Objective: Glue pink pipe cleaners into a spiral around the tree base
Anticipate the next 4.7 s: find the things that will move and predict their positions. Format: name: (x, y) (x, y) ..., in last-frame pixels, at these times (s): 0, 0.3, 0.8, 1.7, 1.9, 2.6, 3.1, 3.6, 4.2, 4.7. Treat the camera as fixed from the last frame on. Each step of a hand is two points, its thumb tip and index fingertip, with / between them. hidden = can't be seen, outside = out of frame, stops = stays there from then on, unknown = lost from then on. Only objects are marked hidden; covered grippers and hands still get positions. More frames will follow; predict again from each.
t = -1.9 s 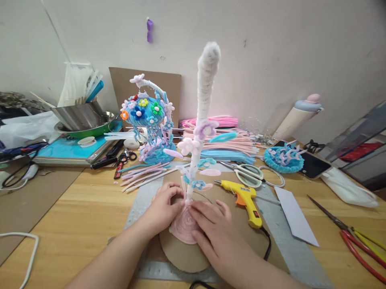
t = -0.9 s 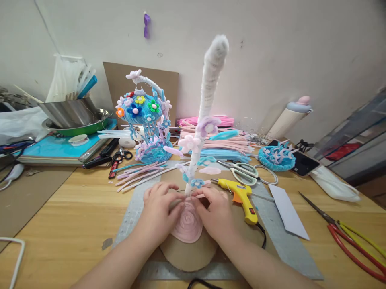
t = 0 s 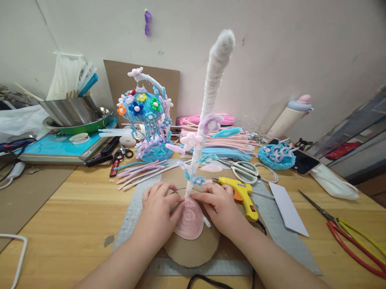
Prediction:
yellow hot glue gun: (241, 191) (241, 191) (241, 191) (241, 191) (241, 191) (241, 191) (242, 191) (263, 179) (244, 206) (228, 201)
left hand: (182, 203)/(185, 204) (183, 203)/(190, 199) (182, 201)/(192, 197) (180, 201)/(186, 202) (181, 202)/(185, 203) (186, 200)/(188, 197) (195, 201)/(203, 195) (191, 197)/(196, 198) (187, 189)/(189, 193) (188, 190)/(190, 194)
right hand: (202, 198)/(190, 198) (201, 198)/(191, 199) (201, 199)/(191, 199) (201, 199)/(191, 198) (201, 199)/(191, 199) (203, 200)/(197, 195) (243, 193)/(255, 205) (257, 193)/(253, 190) (238, 212)/(233, 221) (221, 203)/(221, 218)

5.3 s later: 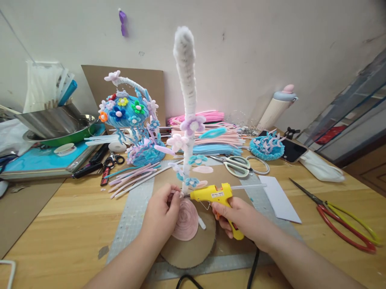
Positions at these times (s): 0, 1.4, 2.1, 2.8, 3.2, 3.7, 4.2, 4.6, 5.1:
yellow hot glue gun: (218, 197) (231, 204) (239, 214) (242, 220) (249, 231) (223, 187) stops
left hand: (179, 192)/(183, 197) (178, 192)/(181, 195) (179, 192)/(182, 195) (179, 192)/(182, 194) (179, 192)/(182, 192) (176, 196)/(180, 194) (178, 200)/(189, 197) stops
right hand: (209, 202)/(218, 214) (223, 209)/(231, 221) (232, 219)/(240, 232) (233, 226)/(245, 244) (240, 235)/(238, 245) (231, 194)/(236, 205) (197, 201)/(192, 197) (201, 197)/(200, 203) (202, 202)/(196, 205)

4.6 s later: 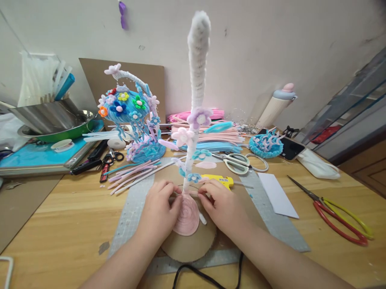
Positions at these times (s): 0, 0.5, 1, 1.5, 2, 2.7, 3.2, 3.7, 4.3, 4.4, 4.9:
left hand: (180, 196)/(182, 196) (181, 197)/(188, 194) (180, 196)/(188, 196) (180, 197)/(189, 196) (180, 197)/(188, 200) (180, 196)/(185, 197) (174, 197)/(177, 194) (184, 210)/(196, 199) (176, 201)/(176, 205) (175, 199)/(172, 207) (173, 202)/(184, 200)
right hand: (202, 193)/(201, 199) (203, 198)/(196, 201) (202, 202)/(200, 208) (201, 204)/(201, 210) (201, 205)/(200, 212) (205, 207)/(201, 215) (205, 209)/(200, 216) (207, 214)/(198, 219) stops

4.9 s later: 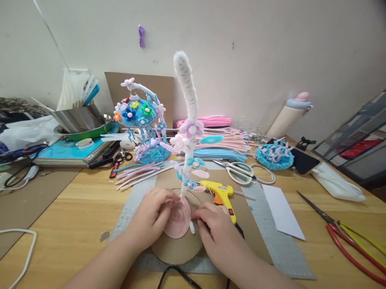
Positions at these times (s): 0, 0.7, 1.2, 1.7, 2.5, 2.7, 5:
left hand: (169, 202)/(178, 202) (169, 200)/(171, 191) (165, 207)/(176, 195) (154, 199)/(164, 186) (169, 201)/(171, 204) (172, 206)/(180, 205) (161, 189)/(155, 191)

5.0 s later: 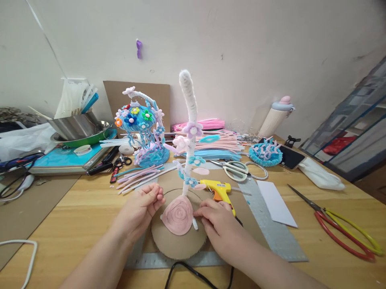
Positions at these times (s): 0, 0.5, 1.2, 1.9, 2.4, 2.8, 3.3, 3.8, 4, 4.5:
left hand: (164, 188)/(159, 191) (172, 198)/(168, 192) (170, 194)/(170, 189) (155, 181)/(149, 176) (165, 193)/(168, 176) (178, 222)/(188, 218) (172, 215)/(187, 205) (189, 233)/(197, 203) (188, 233)/(197, 203) (180, 227)/(190, 201)

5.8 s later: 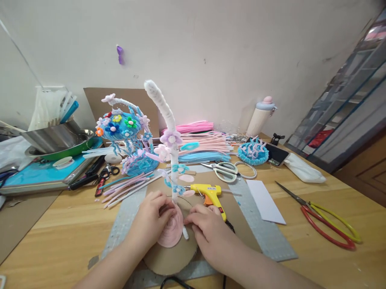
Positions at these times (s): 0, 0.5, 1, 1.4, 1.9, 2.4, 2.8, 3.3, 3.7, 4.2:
left hand: (172, 207)/(174, 211) (165, 200)/(165, 206) (151, 193)/(152, 201) (153, 194)/(151, 198) (168, 214)/(175, 209) (168, 215)/(176, 204) (169, 215)/(177, 208) (164, 208)/(157, 217) (164, 211)/(174, 208) (166, 216)/(176, 209)

